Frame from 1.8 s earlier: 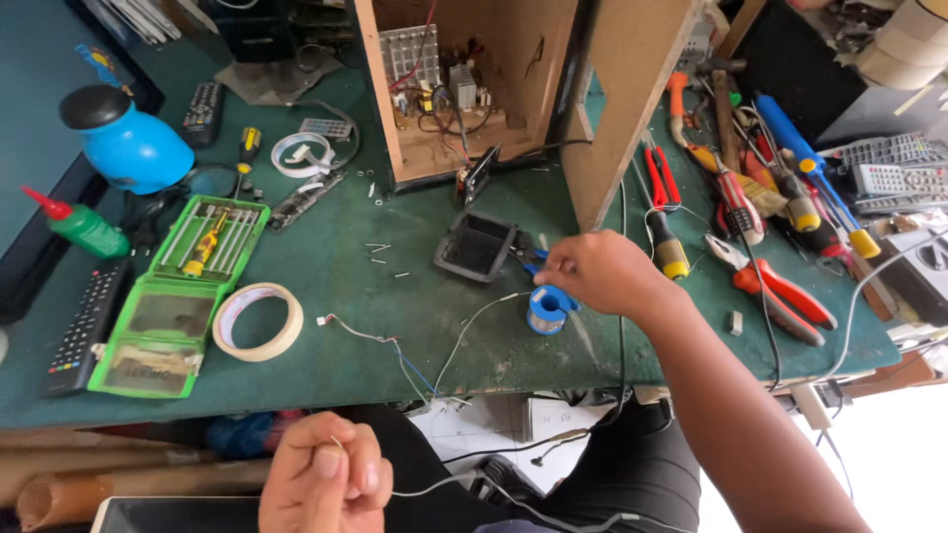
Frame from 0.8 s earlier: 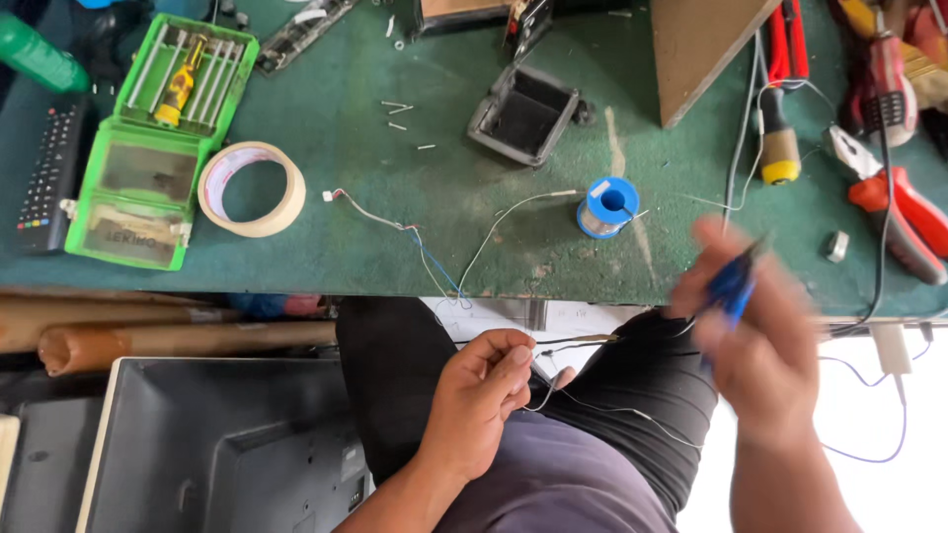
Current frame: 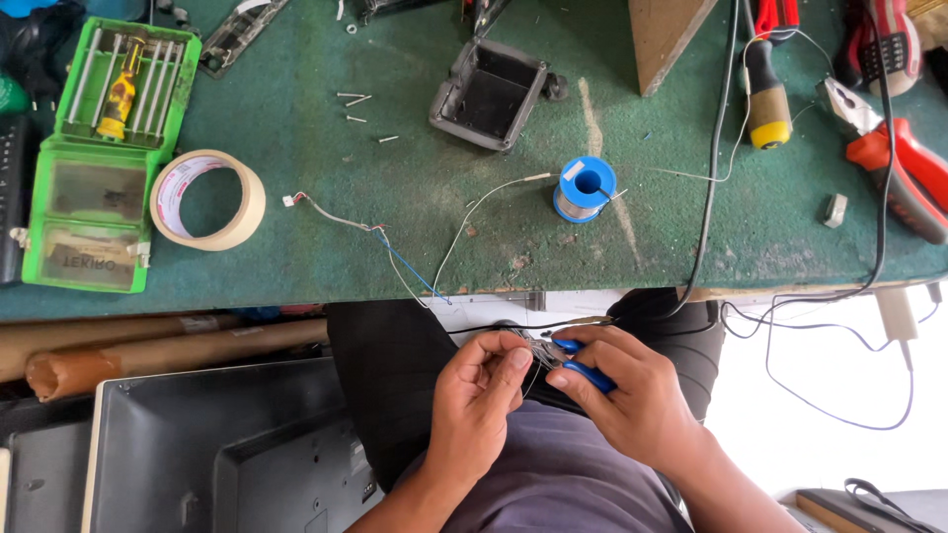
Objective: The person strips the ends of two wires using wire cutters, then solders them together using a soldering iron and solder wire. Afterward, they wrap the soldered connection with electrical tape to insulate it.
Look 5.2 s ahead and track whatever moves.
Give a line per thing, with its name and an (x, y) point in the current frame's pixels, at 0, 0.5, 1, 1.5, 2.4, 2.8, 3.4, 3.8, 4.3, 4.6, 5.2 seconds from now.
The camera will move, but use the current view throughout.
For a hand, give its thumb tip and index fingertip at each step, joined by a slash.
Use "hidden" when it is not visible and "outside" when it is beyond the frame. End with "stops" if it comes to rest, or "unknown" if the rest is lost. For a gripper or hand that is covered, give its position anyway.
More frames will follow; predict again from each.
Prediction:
blue-handled wire cutters: (569, 360) (568, 365) (569, 367) (747, 275) (758, 177) stops
long thin gray wire: (533, 379) (534, 379) (536, 356) (534, 385) (523, 431) (484, 349) (363, 320) (310, 152) (453, 84) outside (453, 6)
blue and white wires with connector: (388, 247) (388, 247) (388, 247) (388, 247) (388, 247) (388, 247) (379, 238) (411, 155) (500, 41) (453, 119) (449, 77)
left hand: (525, 362)/(528, 360) (528, 365)/(529, 362) (532, 367)/(532, 364) (564, 434)/(566, 430) (532, 401)/(525, 414) (480, 365)/(486, 358) (316, 277)/(325, 272) (320, 187)/(335, 189) outside (524, 3)/outside (496, 0)/outside
right hand: (559, 387)/(578, 386) (558, 392)/(576, 388) (557, 391)/(577, 384) (787, 272)/(727, 291) (552, 411)/(542, 395) (511, 354)/(496, 343) (406, 248)/(395, 220) (429, 136)/(431, 136) outside (536, 3)/outside outside

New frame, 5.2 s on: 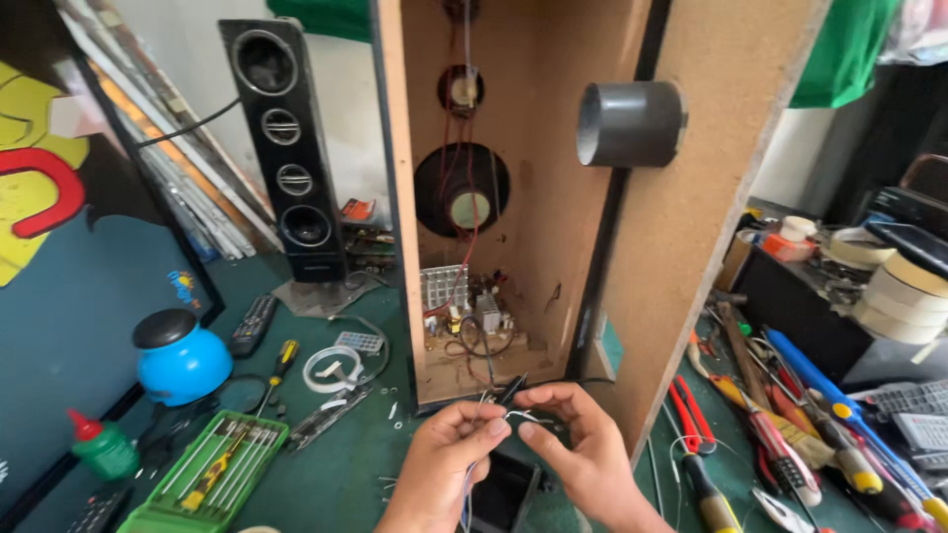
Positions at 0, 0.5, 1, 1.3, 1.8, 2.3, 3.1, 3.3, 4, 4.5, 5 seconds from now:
long thin gray wire: (477, 432) (474, 477) (491, 419) (478, 497) (497, 438) (495, 441) (482, 439) (490, 439) (500, 452) (498, 445) (496, 436)
blue and white wires with connector: (471, 481) (473, 511) (501, 484) (499, 484) (498, 487) (499, 492) (493, 498) (488, 501) (486, 525) (495, 529) (519, 511)
left hand: (505, 432)/(502, 425) (514, 445)/(508, 435) (488, 421)/(502, 406) (505, 432)/(514, 428) (517, 444)/(521, 439) (516, 443)/(518, 446) (506, 435)/(509, 447) (513, 444)/(512, 448) (518, 458)/(521, 461) (515, 456)/(513, 458) (515, 447)/(512, 455)
right hand: (525, 436)/(531, 408) (529, 423)/(531, 406) (537, 441)/(536, 438) (528, 443)/(528, 446) (528, 446)/(526, 448) (526, 450)/(526, 454) (529, 447)/(520, 433) (537, 440)/(526, 434) (531, 454)/(535, 451) (533, 448)/(535, 455) (534, 442)/(537, 448)

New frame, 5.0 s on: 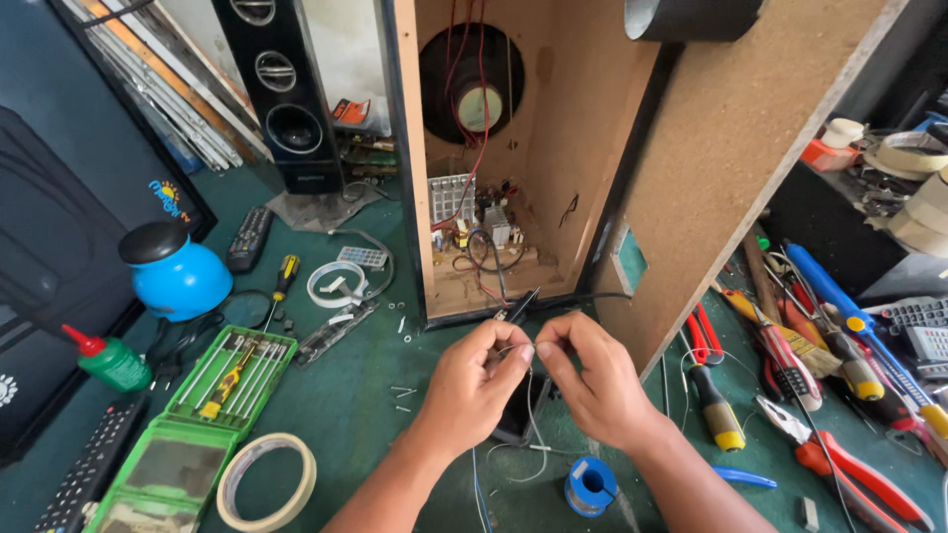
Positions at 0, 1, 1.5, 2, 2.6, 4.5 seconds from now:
long thin gray wire: (510, 348) (507, 353) (516, 364) (505, 352) (512, 363) (482, 372)
left hand: (529, 359)/(525, 366) (522, 361)/(520, 372) (540, 375)/(536, 383) (526, 363)/(524, 371) (528, 370)/(527, 375) (475, 383)/(483, 384)
right hand: (548, 354)/(550, 359) (548, 363)/(550, 356) (550, 366)/(553, 381) (544, 365)/(549, 358) (546, 361)/(549, 383) (534, 377)/(520, 376)

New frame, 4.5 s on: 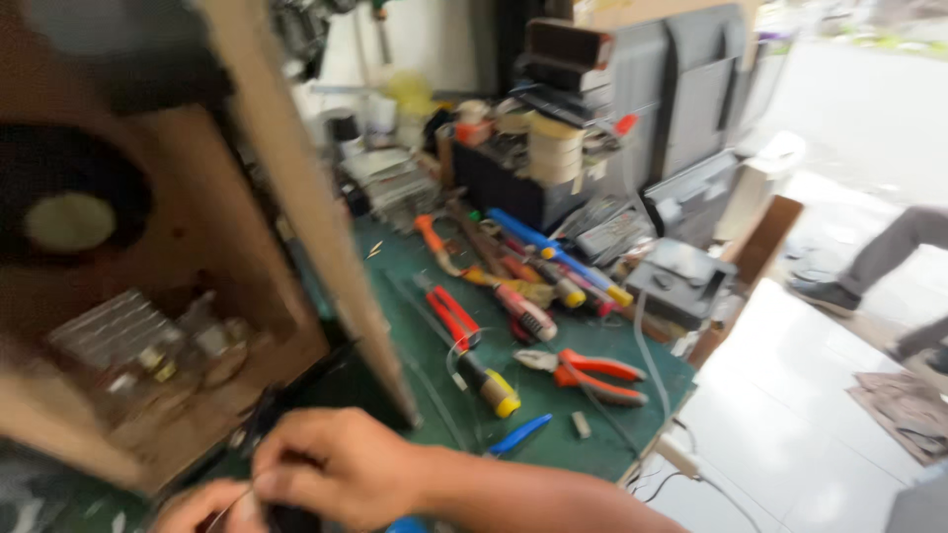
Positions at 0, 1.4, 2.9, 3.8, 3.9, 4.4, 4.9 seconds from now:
long thin gray wire: (230, 506) (243, 487) (246, 489) (240, 486) (240, 486) (236, 484) (267, 484)
left hand: (249, 509)/(260, 502) (256, 478)/(258, 476) (258, 488)/(264, 493) (269, 479)/(277, 482) (265, 482)/(271, 483) (252, 486)/(258, 485) (284, 484)/(279, 479)
right hand: (263, 492)/(261, 491) (295, 457)/(298, 473) (296, 450)/(307, 462) (283, 463)/(279, 457) (289, 459)/(286, 455) (294, 462)/(294, 453) (293, 471)/(308, 460)

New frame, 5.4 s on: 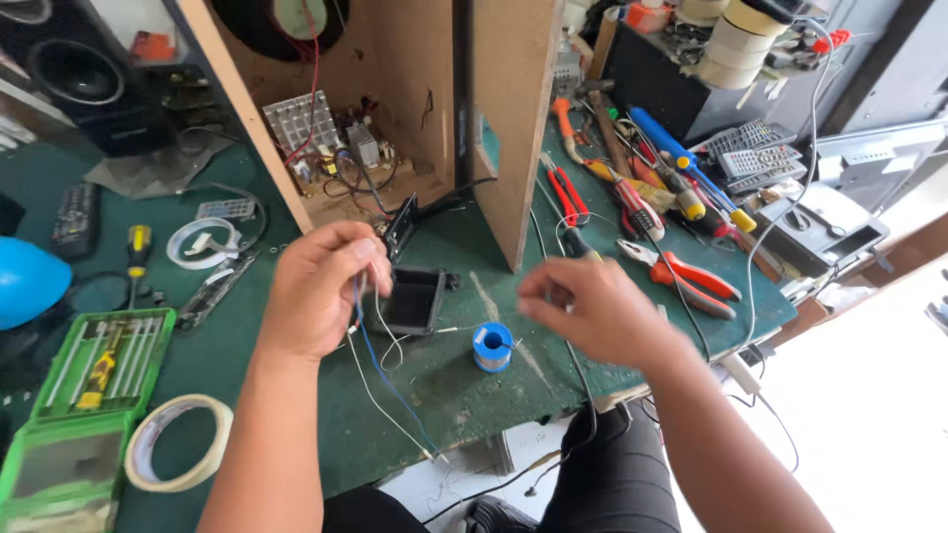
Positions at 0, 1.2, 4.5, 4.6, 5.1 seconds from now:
long thin gray wire: (360, 289) (469, 363) (439, 419) stops
blue and white wires with connector: (370, 348) (482, 421) (429, 356) stops
blue spool of solder wire: (492, 346) (492, 351) (478, 329) stops
orange-handled soldering iron: hidden hidden (734, 411) (680, 412) (583, 433)
left hand: (375, 251)/(377, 246) (469, 358)/(468, 365) (454, 413)/(455, 423) stops
right hand: (529, 317)/(529, 307) (515, 384)/(522, 370) (803, 454)/(768, 422) (730, 445)/(706, 416) (598, 445)/(599, 437)

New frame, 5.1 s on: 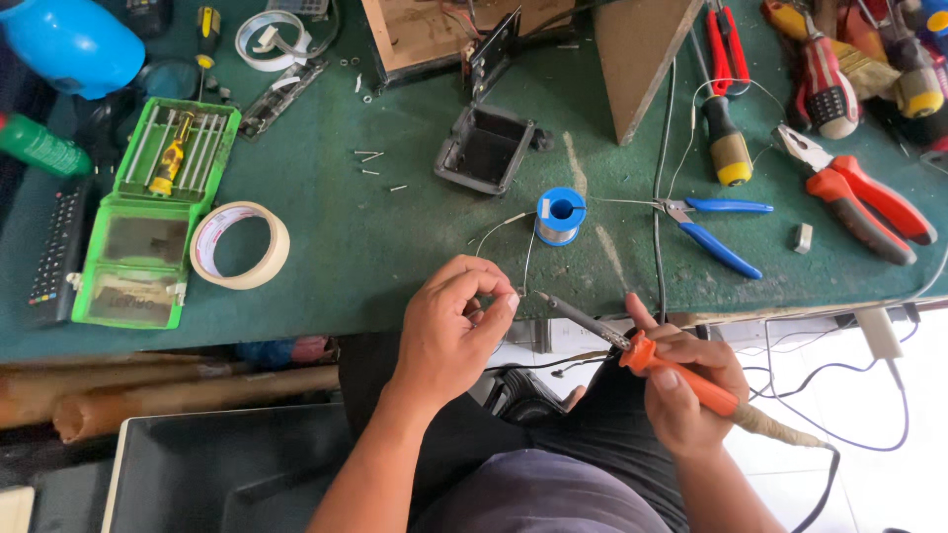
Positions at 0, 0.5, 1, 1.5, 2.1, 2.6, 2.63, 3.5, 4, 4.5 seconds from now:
orange-handled soldering iron: (652, 360) (647, 363) (641, 362) (641, 362) (638, 361) (636, 359) (636, 359) (635, 357) (688, 375) (688, 431)
right hand: (666, 378)/(670, 369) (657, 383)/(661, 368) (653, 382)/(653, 369) (653, 384)/(653, 368) (650, 382)/(651, 369) (648, 377)/(650, 367) (648, 377)/(649, 366) (645, 376)/(647, 364) (711, 402)/(707, 385) (700, 458)/(693, 437)

